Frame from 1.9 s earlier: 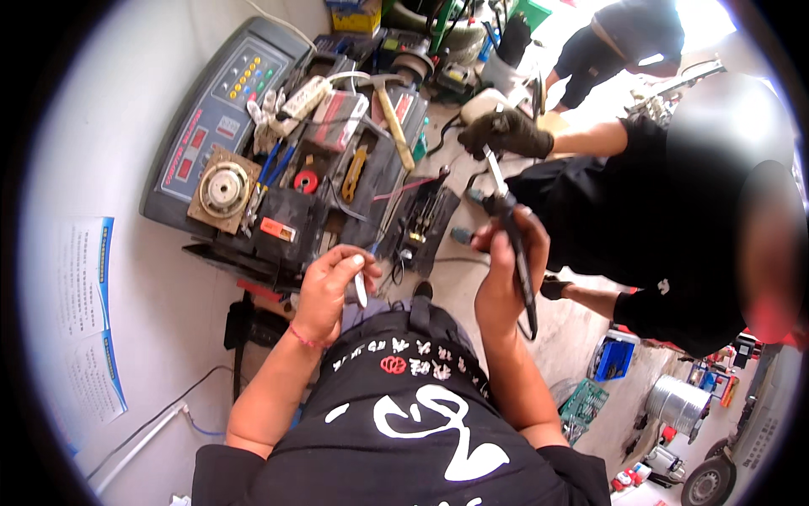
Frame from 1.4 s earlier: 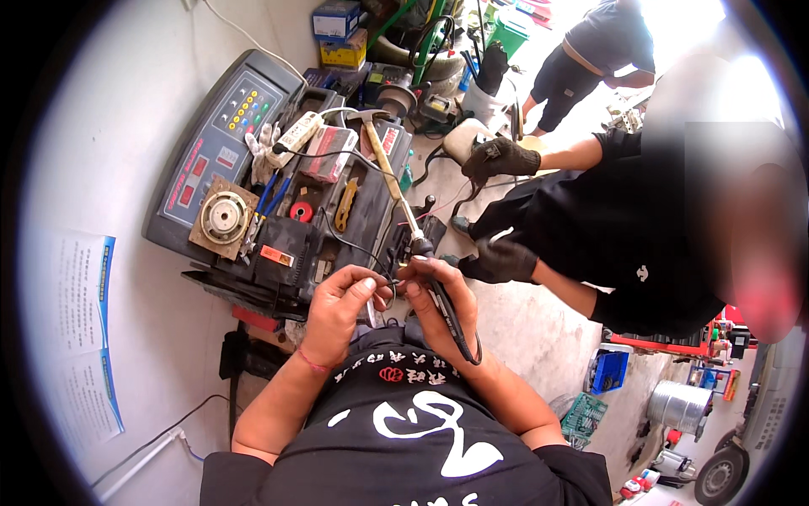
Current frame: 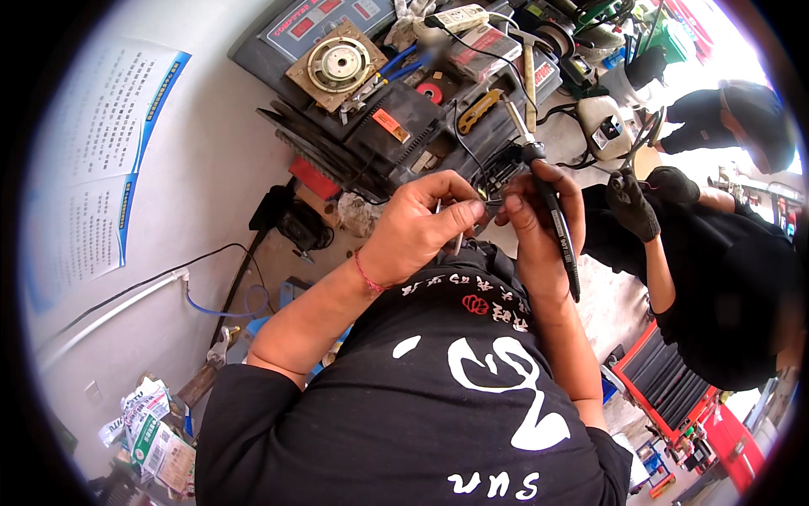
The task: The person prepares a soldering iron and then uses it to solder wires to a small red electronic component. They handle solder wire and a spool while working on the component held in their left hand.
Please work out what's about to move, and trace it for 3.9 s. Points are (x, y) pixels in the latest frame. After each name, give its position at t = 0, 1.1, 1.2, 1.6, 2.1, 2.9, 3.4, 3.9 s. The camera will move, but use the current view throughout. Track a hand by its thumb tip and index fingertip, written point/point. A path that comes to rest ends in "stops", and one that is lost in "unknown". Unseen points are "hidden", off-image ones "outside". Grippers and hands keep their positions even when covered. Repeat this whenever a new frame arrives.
black soldering iron: (544, 187) (484, 179) (473, 169) (474, 158) (456, 176) (450, 170) (474, 156) (464, 159)
small solder wire spool: (458, 235) (356, 167) (357, 166) (359, 179) (353, 170) (358, 153) (369, 147) (371, 148)
left hand: (478, 209)/(482, 211) (360, 140)/(362, 145) (360, 142)/(361, 146) (361, 159)/(361, 164) (372, 159)/(371, 163) (379, 144)/(375, 150) (387, 141)/(383, 143) (391, 145)/(386, 146)
right hand: (510, 205)/(535, 165) (467, 178)/(482, 149) (454, 171)/(468, 141) (450, 153)/(460, 136) (446, 181)/(457, 162) (439, 176)/(453, 159) (463, 167)/(480, 152) (454, 172)/(472, 155)

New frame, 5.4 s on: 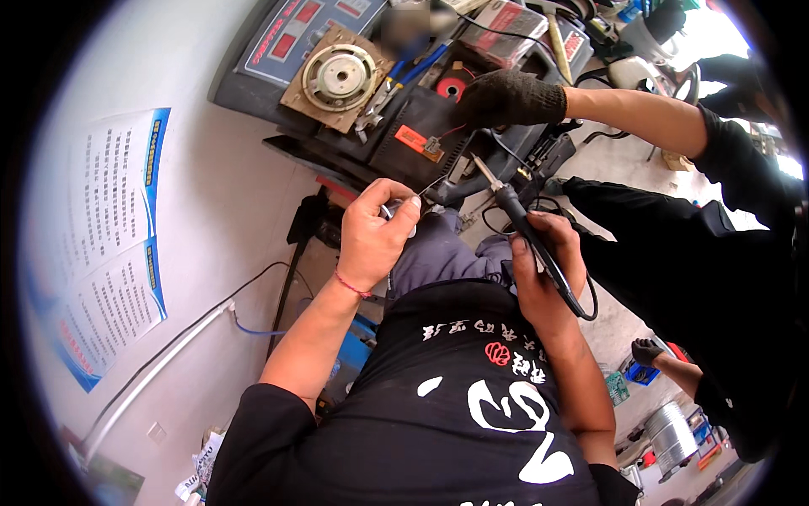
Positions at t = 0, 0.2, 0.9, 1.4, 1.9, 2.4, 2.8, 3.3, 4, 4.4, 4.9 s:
black soldering iron: (525, 225) (503, 213) (486, 201) (483, 197) stops
small solder wire spool: (393, 211) (379, 212) (387, 195) (407, 188) (406, 191) (397, 191) (380, 191) (366, 176) (373, 173) (384, 169) (390, 172)
left hand: (417, 201)/(416, 201) (402, 201)/(400, 203) (408, 186)/(403, 186) (415, 176)/(412, 175) (414, 178)/(410, 177) (407, 180)/(403, 180) (397, 180)/(392, 179) (387, 165)/(382, 165) (393, 160)/(390, 161) (401, 151)/(403, 152) (412, 159)/(409, 157)
right hand: (517, 242)/(536, 220) (495, 229)/(512, 205) (484, 216)/(495, 192) (478, 207)/(488, 184) (476, 204)/(486, 183) (477, 207)/(489, 183) (469, 202)/(482, 177) (470, 202)/(482, 178) (475, 206)/(487, 183) unknown

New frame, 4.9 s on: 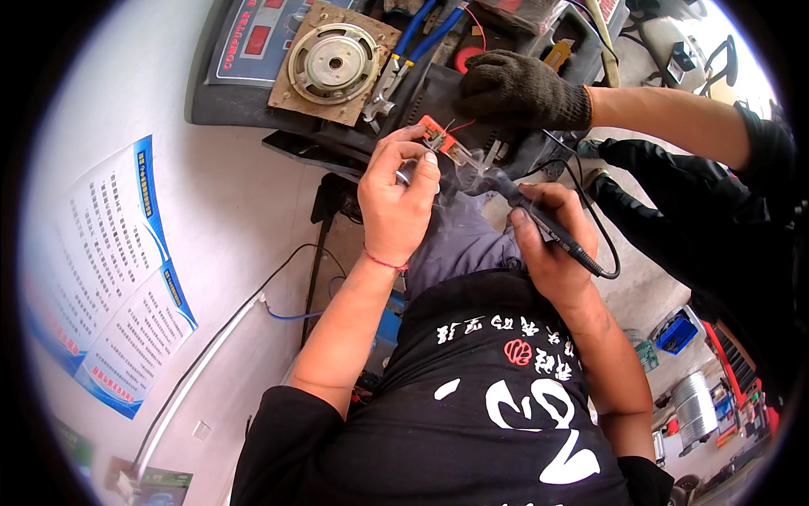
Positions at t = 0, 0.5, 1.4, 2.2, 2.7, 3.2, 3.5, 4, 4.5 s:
black soldering iron: (525, 205) (535, 195) (541, 192) (539, 190) (526, 218) (521, 213) (520, 213) (517, 213) (525, 211)
small solder wire spool: (408, 176) (415, 181) (411, 183) (399, 177) (419, 198) (431, 197) (430, 195) (429, 193) (421, 191)
left hand: (433, 157)/(430, 155) (433, 166)/(435, 165) (431, 167)/(434, 166) (419, 162)/(415, 158) (423, 184)/(422, 182) (433, 182)/(430, 184) (434, 182)/(430, 182) (432, 179)/(429, 181) (426, 179)/(423, 179)
right hand: (515, 213)/(529, 191) (529, 204)/(535, 185) (538, 204)/(547, 183) (534, 202)/(542, 179) (521, 231)/(536, 208) (516, 228)/(529, 204) (516, 228)/(528, 204) (514, 225)/(528, 203) (520, 227)/(536, 204)

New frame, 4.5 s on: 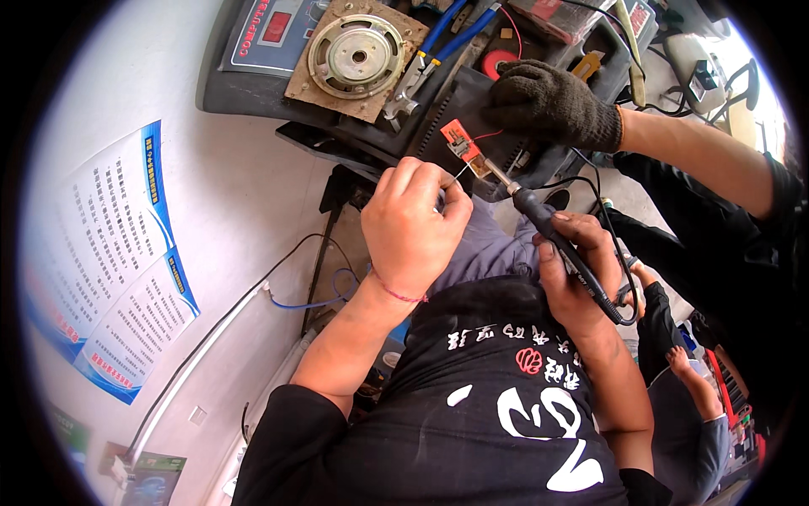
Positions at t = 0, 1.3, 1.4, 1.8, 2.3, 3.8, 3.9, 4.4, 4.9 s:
black soldering iron: (547, 230) (544, 217) (543, 217) (543, 215) (543, 215) (542, 231) (542, 232) (542, 226) (541, 216)
small solder wire spool: (441, 200) (445, 192) (445, 192) (441, 192) (438, 190) (404, 115) (401, 116) (402, 151) (408, 156)
left hand: (447, 187)/(445, 188) (447, 172)/(445, 173) (446, 172)/(444, 174) (443, 174)/(441, 175) (444, 175)/(441, 177) (425, 115)/(434, 107) (430, 123)/(432, 113) (435, 156)/(434, 144) (442, 149)/(439, 140)

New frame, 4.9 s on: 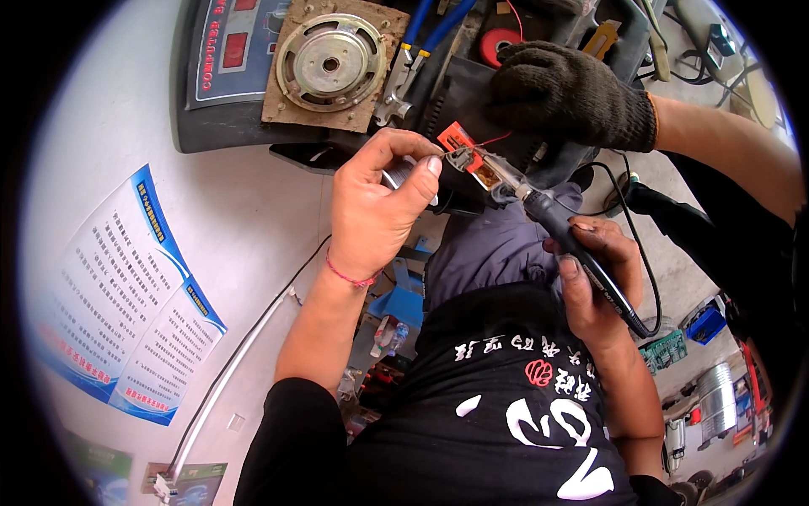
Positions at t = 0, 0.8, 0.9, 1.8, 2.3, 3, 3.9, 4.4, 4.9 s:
black soldering iron: (561, 233) (560, 234) (561, 234) (587, 263) (583, 261) (574, 258) (583, 265) (579, 247) (579, 245)
small solder wire spool: (402, 176) (402, 164) (403, 162) (432, 200) (445, 220) (439, 211) (431, 212) (407, 187) hidden
left hand: (439, 162)/(436, 151) (419, 148)/(428, 135) (422, 147)/(430, 135) (446, 212)/(455, 203) (451, 199)/(453, 194) (461, 196)/(456, 191) (458, 197)/(456, 188) (422, 161)/(432, 146) (424, 150)/(440, 138)
right hand: (562, 261)/(581, 233) (556, 263)/(579, 234) (557, 263)/(578, 234) (588, 299)/(612, 266) (584, 297)/(609, 264) (571, 290)/(597, 259) (582, 303)/(609, 270) (579, 285)/(608, 249) (579, 284)/(608, 249)

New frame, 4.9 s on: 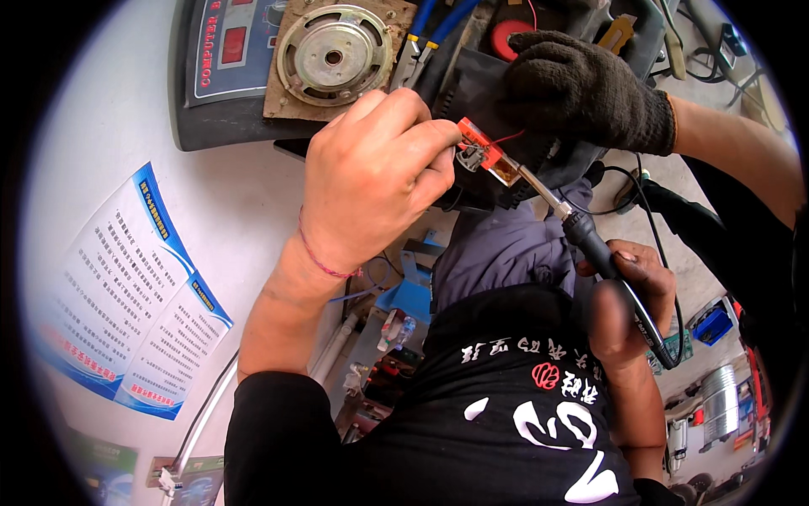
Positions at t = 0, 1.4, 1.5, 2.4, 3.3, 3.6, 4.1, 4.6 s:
black soldering iron: (594, 250) (576, 239) stops
right hand: (592, 292)/(623, 256) (573, 272)/(598, 239) (573, 272)/(598, 239) (577, 274)/(603, 243) (573, 275)/(598, 244) stops

